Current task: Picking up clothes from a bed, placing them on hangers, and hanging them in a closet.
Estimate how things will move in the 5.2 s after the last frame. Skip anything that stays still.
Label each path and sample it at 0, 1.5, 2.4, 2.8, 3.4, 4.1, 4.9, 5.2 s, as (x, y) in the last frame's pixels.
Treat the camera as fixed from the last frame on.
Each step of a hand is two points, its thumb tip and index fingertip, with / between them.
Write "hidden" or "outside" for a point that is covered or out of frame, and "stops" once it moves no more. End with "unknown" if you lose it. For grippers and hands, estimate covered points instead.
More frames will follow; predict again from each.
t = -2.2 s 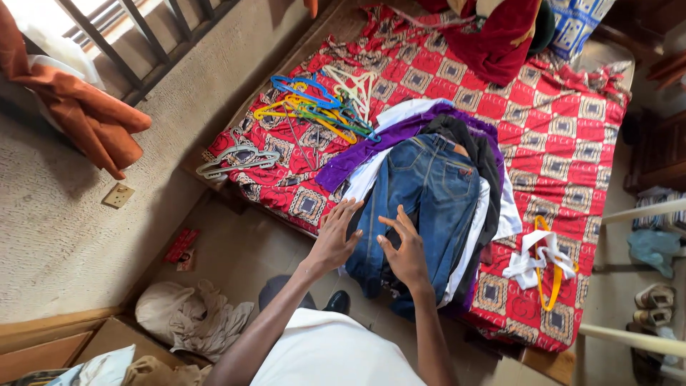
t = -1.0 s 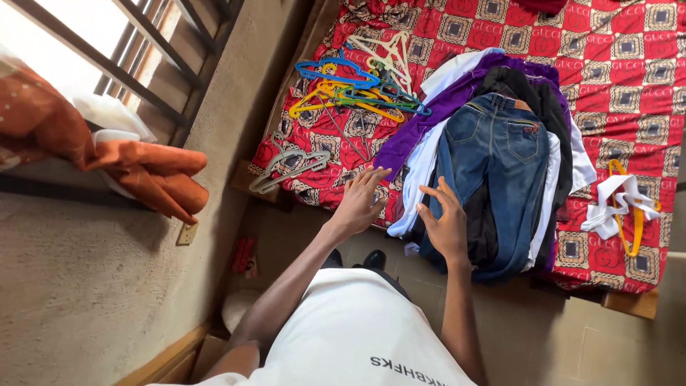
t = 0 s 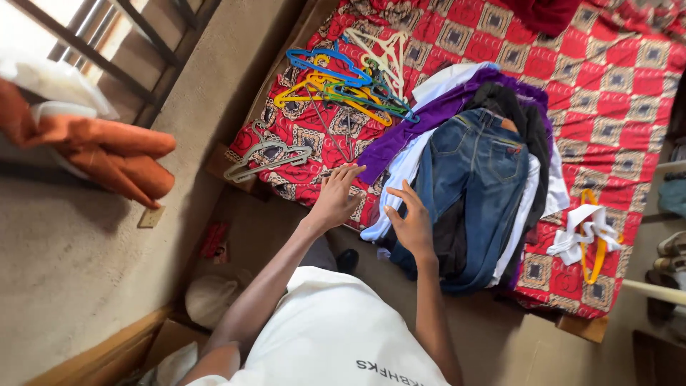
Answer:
thin grey-brown hanger: (337, 129) (325, 115) (452, 245) (511, 248) (496, 193) (584, 152) (611, 134) (590, 141)
left hand: (360, 198)/(362, 167) (331, 141)/(338, 134) (370, 237)/(381, 237) (400, 252)/(413, 255) (456, 193)/(465, 193) (514, 173)/(518, 161) (531, 125)/(538, 141) (542, 124)/(542, 135)
right hand: (385, 208)/(389, 189) (356, 148)/(359, 157) (396, 284)/(407, 278) (447, 303)/(453, 282) (453, 261)/(443, 256) (550, 224)/(575, 223) (621, 195)/(616, 180) (599, 200)/(588, 191)

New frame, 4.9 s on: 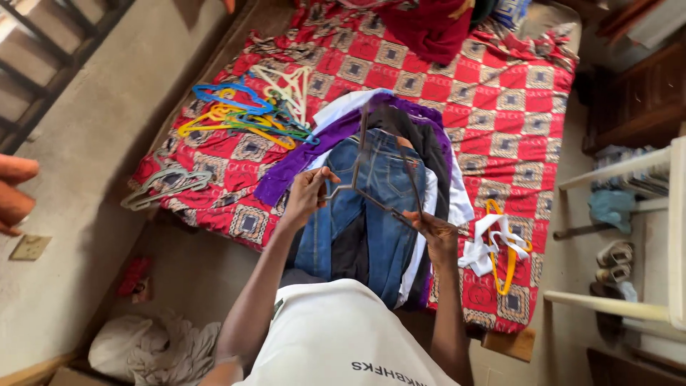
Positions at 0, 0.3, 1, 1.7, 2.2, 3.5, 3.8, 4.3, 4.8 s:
thin grey-brown hanger: (386, 172) (374, 177) (370, 151) (363, 165) (374, 157) (352, 191) (355, 182) (362, 184) (363, 181)
left hand: (323, 166)/(335, 180) (326, 165)/(334, 175) (305, 152)/(319, 164) (309, 153)/(323, 164) (309, 150)/(323, 165) (320, 176)/(327, 175) (327, 178)/(314, 163) (341, 191)/(344, 176) (338, 183)/(344, 175)
right hand: (415, 222)/(415, 209) (406, 228)/(401, 221) (424, 215)/(421, 203) (415, 205)/(413, 193) (405, 200)/(426, 178) (371, 232)/(382, 212) (370, 227)/(383, 206) (370, 231)/(389, 206) (373, 232)/(390, 207)

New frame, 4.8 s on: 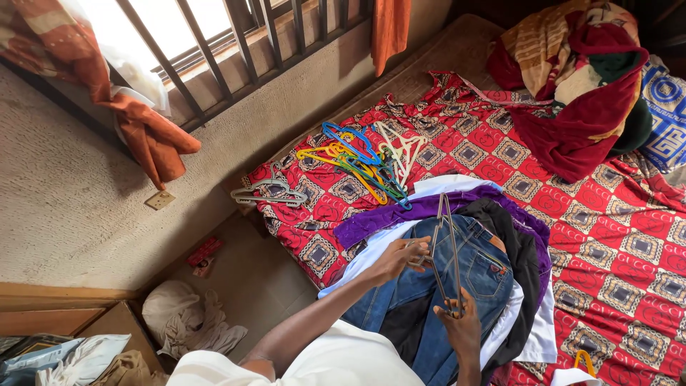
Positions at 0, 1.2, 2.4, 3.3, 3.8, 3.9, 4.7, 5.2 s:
thin grey-brown hanger: (445, 253) (453, 261) (426, 263) (451, 272) (448, 274) (445, 281) (435, 319) (431, 332)
left hand: (423, 244)/(428, 239) (432, 254)/(442, 252) (417, 245)/(421, 227) (426, 269)/(437, 265) (428, 269)/(436, 263) (426, 263)/(434, 258) (412, 247)/(418, 243) (413, 244)/(418, 243)
right hand: (434, 308)/(461, 290) (432, 306)/(467, 289) (429, 315)/(452, 290) (429, 320)/(462, 300) (430, 322)/(460, 305) (429, 321)/(458, 311) (447, 342)/(452, 329) (429, 351)/(431, 347)

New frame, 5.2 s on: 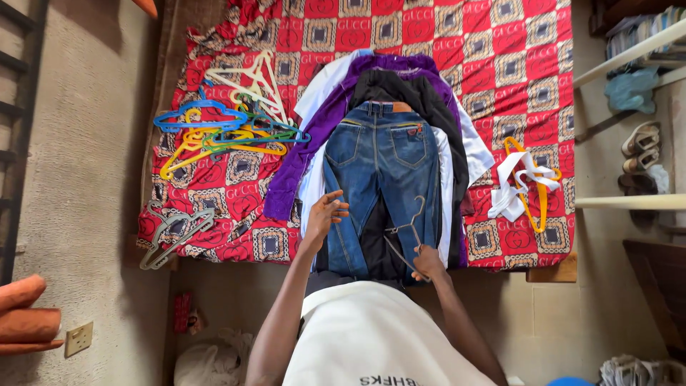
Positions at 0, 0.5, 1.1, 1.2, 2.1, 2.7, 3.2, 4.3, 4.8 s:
thin grey-brown hanger: (407, 242) (407, 228) (406, 242) (410, 248) (411, 227) (390, 178) (486, 131) (533, 87) (553, 237)
blue jeans: (382, 177) (382, 177) (384, 173) (383, 181) (370, 206) (369, 253) (416, 239) (380, 225) (331, 242)
left hand: (337, 201)/(341, 193) (350, 171)/(341, 149) (347, 212)/(349, 206) (345, 237)/(347, 233) (361, 209)/(357, 218) (399, 234)/(393, 231) (299, 199)/(302, 175) (274, 192)/(293, 185) (249, 186)/(260, 155)
right hand: (417, 259)/(416, 252) (411, 249)/(412, 241) (411, 261)/(411, 253) (411, 268)/(411, 259) (400, 259)/(405, 246) (384, 257)/(398, 228) (468, 241)/(473, 219) (514, 189)/(519, 193) (549, 271)/(529, 253)

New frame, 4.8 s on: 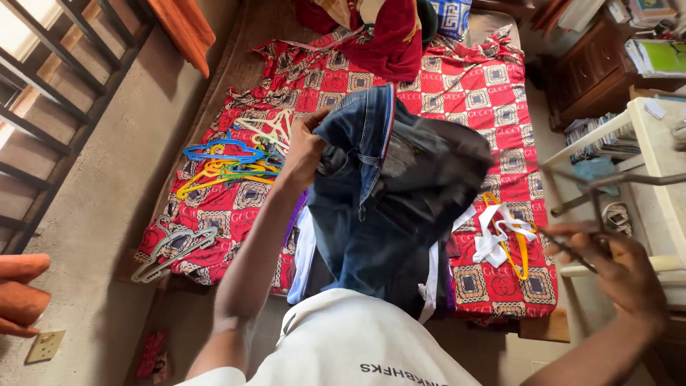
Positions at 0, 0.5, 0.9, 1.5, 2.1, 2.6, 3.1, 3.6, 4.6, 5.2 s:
thin grey-brown hanger: (573, 209) (486, 190) (448, 172) (451, 199) (418, 129) (411, 108) (399, 124) (371, 127) (372, 136) (391, 122)
blue jeans: (391, 188) (365, 176) (377, 192) (367, 222) (342, 183) (351, 183) (376, 194) (357, 182) (362, 191) (375, 173)
left hand: (342, 127)/(350, 111) (365, 145)/(386, 109) (386, 164)/(417, 127) (389, 216)/(418, 155) (356, 128)/(349, 119) (334, 111)/(333, 94) (332, 155)/(351, 126) (321, 138)/(335, 98) (327, 142)/(342, 104) (326, 182)/(354, 156)
right hand: (573, 237)/(553, 228) (501, 213)/(490, 217) (472, 207)/(470, 208) (471, 207)/(466, 208) (503, 140)/(482, 142) (440, 181)/(436, 164) (481, 127)/(477, 108) (447, 157)/(455, 139) (409, 153)/(427, 123) (444, 138)/(455, 130)

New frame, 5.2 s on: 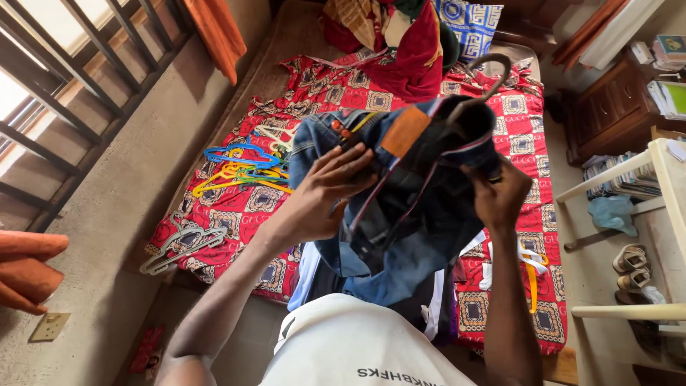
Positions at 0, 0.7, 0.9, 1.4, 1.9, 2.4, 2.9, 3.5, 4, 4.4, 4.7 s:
thin grey-brown hanger: (413, 145) (418, 152) (415, 151) (430, 155) (403, 153) (412, 185) (455, 219) outside outside outside outside
blue jeans: (391, 193) (395, 200) (387, 200) (397, 200) (379, 199) (388, 214) (432, 234) (552, 381) outside outside outside
left hand: (341, 197)/(373, 175) (382, 146)/(366, 127) (379, 146)/(364, 126) (403, 146)/(390, 131) (377, 141)/(365, 125) (388, 166)/(379, 141) (400, 228)/(403, 177) (439, 294)/(462, 276) (514, 368)/(536, 353) outside outside
right hand: (464, 165)/(475, 159) (463, 175)/(489, 162) (462, 182)/(495, 154) (452, 167)/(457, 163) (452, 199)/(475, 190) (437, 235)/(436, 197) (470, 269)/(480, 240) outside outside outside outside

